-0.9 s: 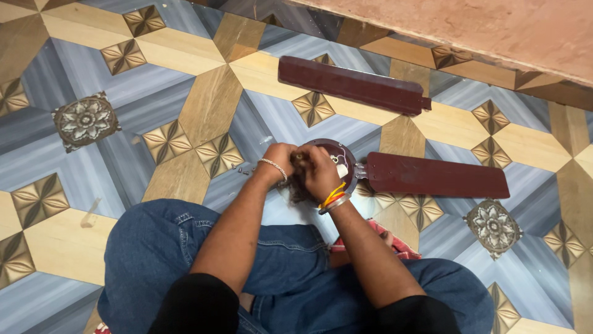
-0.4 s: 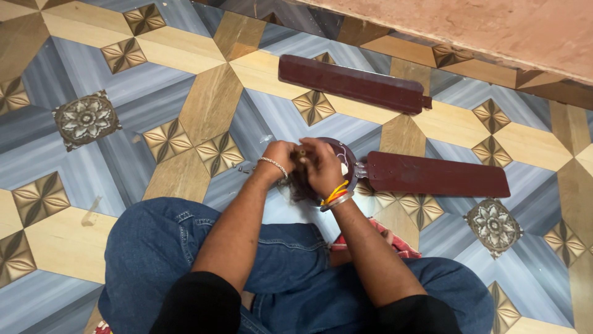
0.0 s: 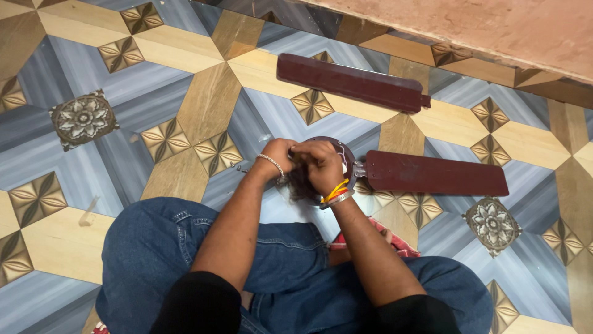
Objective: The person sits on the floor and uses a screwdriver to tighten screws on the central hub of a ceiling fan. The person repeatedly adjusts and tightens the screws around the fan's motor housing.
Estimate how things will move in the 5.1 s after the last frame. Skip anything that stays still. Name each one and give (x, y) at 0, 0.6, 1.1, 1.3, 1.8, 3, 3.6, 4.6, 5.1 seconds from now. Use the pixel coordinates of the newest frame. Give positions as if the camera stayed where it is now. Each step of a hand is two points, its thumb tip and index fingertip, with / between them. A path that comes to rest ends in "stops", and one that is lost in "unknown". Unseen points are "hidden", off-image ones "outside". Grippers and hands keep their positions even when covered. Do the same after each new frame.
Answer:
yellow-handled screwdriver: (297, 155) (301, 152) (300, 151) (300, 151) (325, 137) (373, 151) (379, 151) (365, 157) (365, 157)
left hand: (297, 163)/(299, 153) (297, 160)/(298, 148) (296, 157)/(301, 145) (290, 159)/(296, 150) (291, 163)/(295, 163) (293, 162)/(291, 157) (254, 161)/(257, 158) (300, 155)/(294, 142) (320, 184)/(324, 147)
right hand: (304, 155)/(295, 148) (305, 152)/(301, 140) (305, 155)/(301, 139) (306, 153)/(304, 139) (330, 136)/(335, 124) (380, 147)/(388, 136) (385, 146)/(394, 138) (368, 153)/(375, 143) (367, 153)/(374, 144)

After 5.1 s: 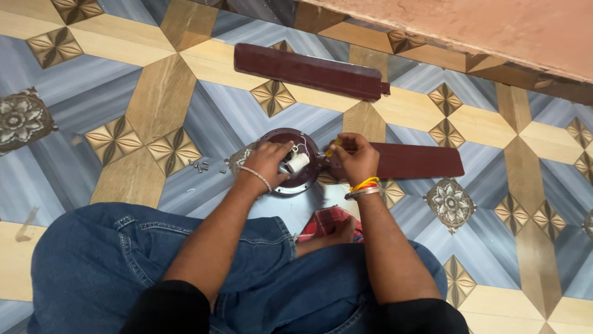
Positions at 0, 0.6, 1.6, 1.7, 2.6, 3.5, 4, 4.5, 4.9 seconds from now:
right hand: (333, 146)/(340, 136) (333, 146)/(340, 137) (329, 149)/(333, 144) (328, 150)/(331, 145) (334, 156)/(328, 145) (328, 152)/(334, 140) (332, 155)/(331, 142) (336, 155)/(333, 137) (324, 154)/(331, 144)

